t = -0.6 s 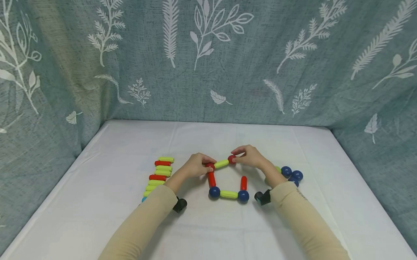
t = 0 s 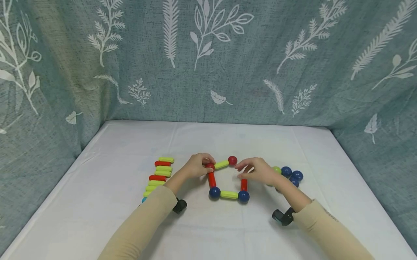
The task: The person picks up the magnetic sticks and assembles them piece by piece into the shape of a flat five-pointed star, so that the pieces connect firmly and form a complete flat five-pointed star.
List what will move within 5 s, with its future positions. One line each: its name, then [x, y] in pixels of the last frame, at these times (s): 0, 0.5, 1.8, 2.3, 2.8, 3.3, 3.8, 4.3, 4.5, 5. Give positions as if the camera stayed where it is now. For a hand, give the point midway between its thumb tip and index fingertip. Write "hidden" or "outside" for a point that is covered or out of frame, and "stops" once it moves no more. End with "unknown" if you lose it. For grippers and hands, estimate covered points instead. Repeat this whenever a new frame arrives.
red magnetic ball: [233, 160] [227, 162] [213, 164] stops
yellow-green magnetic stick: [167, 160] [167, 160] [167, 160] [167, 160] [167, 160] [169, 159] [181, 150] [214, 151] [220, 153] [225, 159]
left hand: [206, 166] [203, 172] [199, 185] [179, 166] [160, 155] [158, 157] [173, 150] [203, 150] [209, 152] [213, 159]
right hand: [228, 171] [233, 194] [238, 180] stops

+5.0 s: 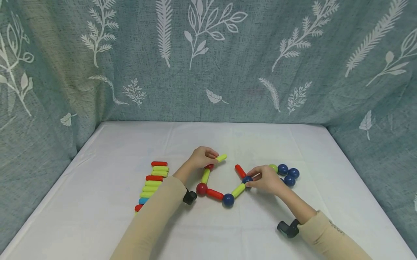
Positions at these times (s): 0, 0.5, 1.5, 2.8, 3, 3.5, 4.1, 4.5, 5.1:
yellow-green magnetic stick: [220, 158] [220, 160] [214, 165] stops
blue magnetic ball: [294, 173] [294, 173] [294, 173] [293, 173] [293, 173] [288, 163] [237, 156] [225, 156] [224, 159]
left hand: [210, 158] [208, 161] [203, 168] stops
right hand: [238, 179] [237, 178] [238, 170] [283, 169] [283, 169] [278, 160] [229, 154] [217, 155] [224, 165]

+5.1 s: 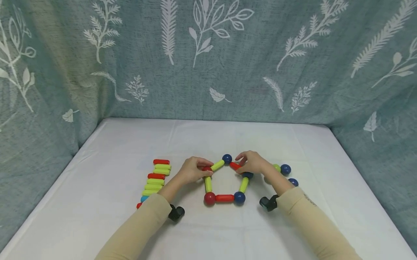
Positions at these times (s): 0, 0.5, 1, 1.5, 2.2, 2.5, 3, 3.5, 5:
red magnetic ball: [207, 170] [206, 171] [205, 170] [207, 174] [205, 172] [203, 174] [203, 183] stops
yellow-green magnetic stick: [218, 165] [217, 165] [216, 164] [216, 166] [216, 165] [214, 167] [208, 172] stops
blue magnetic ball: [227, 159] [226, 159] [226, 158] [225, 159] [225, 159] [224, 159] [212, 162] stops
red magnetic stick: [162, 162] [162, 162] [162, 162] [162, 162] [162, 162] [162, 162] [162, 162] hidden [216, 149]
left hand: [205, 168] [204, 168] [204, 168] [206, 181] [203, 178] [199, 174] [199, 183] [172, 160] [206, 149]
right hand: [226, 164] [229, 165] [231, 168] [231, 168] [234, 176] [235, 195] [238, 185] stops

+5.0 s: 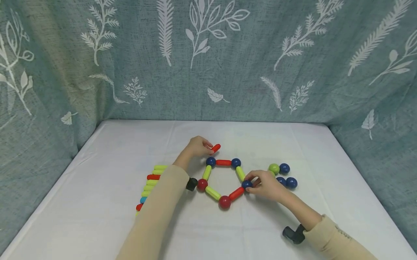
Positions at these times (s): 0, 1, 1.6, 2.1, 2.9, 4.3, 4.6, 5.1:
red magnetic ball: [202, 185] [204, 188] [213, 197] [224, 199] stops
yellow-green magnetic stick: [207, 172] [207, 175] [206, 186] [212, 190] stops
blue magnetic ball: [211, 162] [210, 163] [199, 173] [202, 181] stops
red magnetic stick: [215, 149] [216, 154] [198, 161] hidden hidden [195, 172] stops
yellow-green magnetic stick: [161, 168] [161, 168] [161, 168] [161, 168] [161, 168] [180, 157] [199, 158] [201, 162]
left hand: [204, 150] [204, 158] [194, 174] [196, 181] [196, 181] [172, 156] [190, 156] [193, 158]
right hand: [236, 184] [237, 180] [233, 165] [229, 159] [234, 179] stops

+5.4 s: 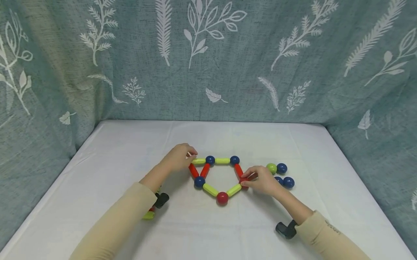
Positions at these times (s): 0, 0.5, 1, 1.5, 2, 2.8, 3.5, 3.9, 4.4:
red magnetic ball: [222, 198] [222, 198] [210, 197] [202, 190] [202, 188] [202, 189] [201, 191] stops
yellow-green magnetic stick: [210, 190] [210, 190] [205, 185] [206, 177] [206, 177] [207, 177] [206, 179] stops
blue magnetic ball: [199, 182] [200, 181] [200, 172] [209, 166] [211, 166] [211, 166] [211, 168] stops
red magnetic stick: [194, 171] [197, 166] [200, 160] [215, 156] [218, 157] [217, 156] [218, 158] stops
yellow-green magnetic stick: [199, 161] [198, 161] [208, 155] [226, 155] [229, 157] [229, 157] [229, 158] stops
blue magnetic ball: [281, 168] [281, 168] [281, 168] [281, 168] [281, 168] [282, 169] [272, 156] [239, 148] [224, 150]
left hand: [189, 157] [194, 181] [193, 172] [202, 165] [203, 164] [203, 164] [203, 166] stops
right hand: [233, 179] [232, 179] [226, 192] [218, 202] [229, 186] [269, 167] [260, 154] [230, 148] [215, 148]

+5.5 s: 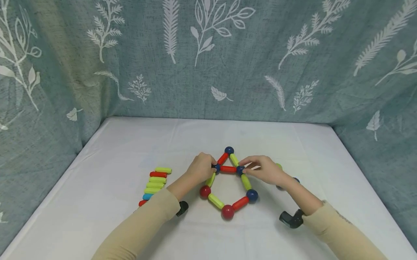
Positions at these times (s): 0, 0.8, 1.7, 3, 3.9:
red magnetic ball: [205, 191] [207, 196] [228, 207] stops
yellow-green magnetic stick: [211, 180] [210, 183] [217, 197] stops
blue magnetic ball: [216, 168] [213, 170] [206, 187] stops
red magnetic stick: [223, 159] [218, 160] hidden [198, 178] [201, 179]
yellow-green magnetic stick: [234, 160] [230, 159] [205, 167] [205, 167] [209, 167]
blue magnetic ball: [229, 151] [222, 151] [192, 168] [192, 168] hidden
yellow-green magnetic stick: [164, 170] [164, 170] [164, 170] [167, 159] [224, 155]
left hand: [208, 167] [204, 170] [196, 188] [161, 159] [215, 155]
right hand: [232, 167] [240, 188] [233, 165] stops

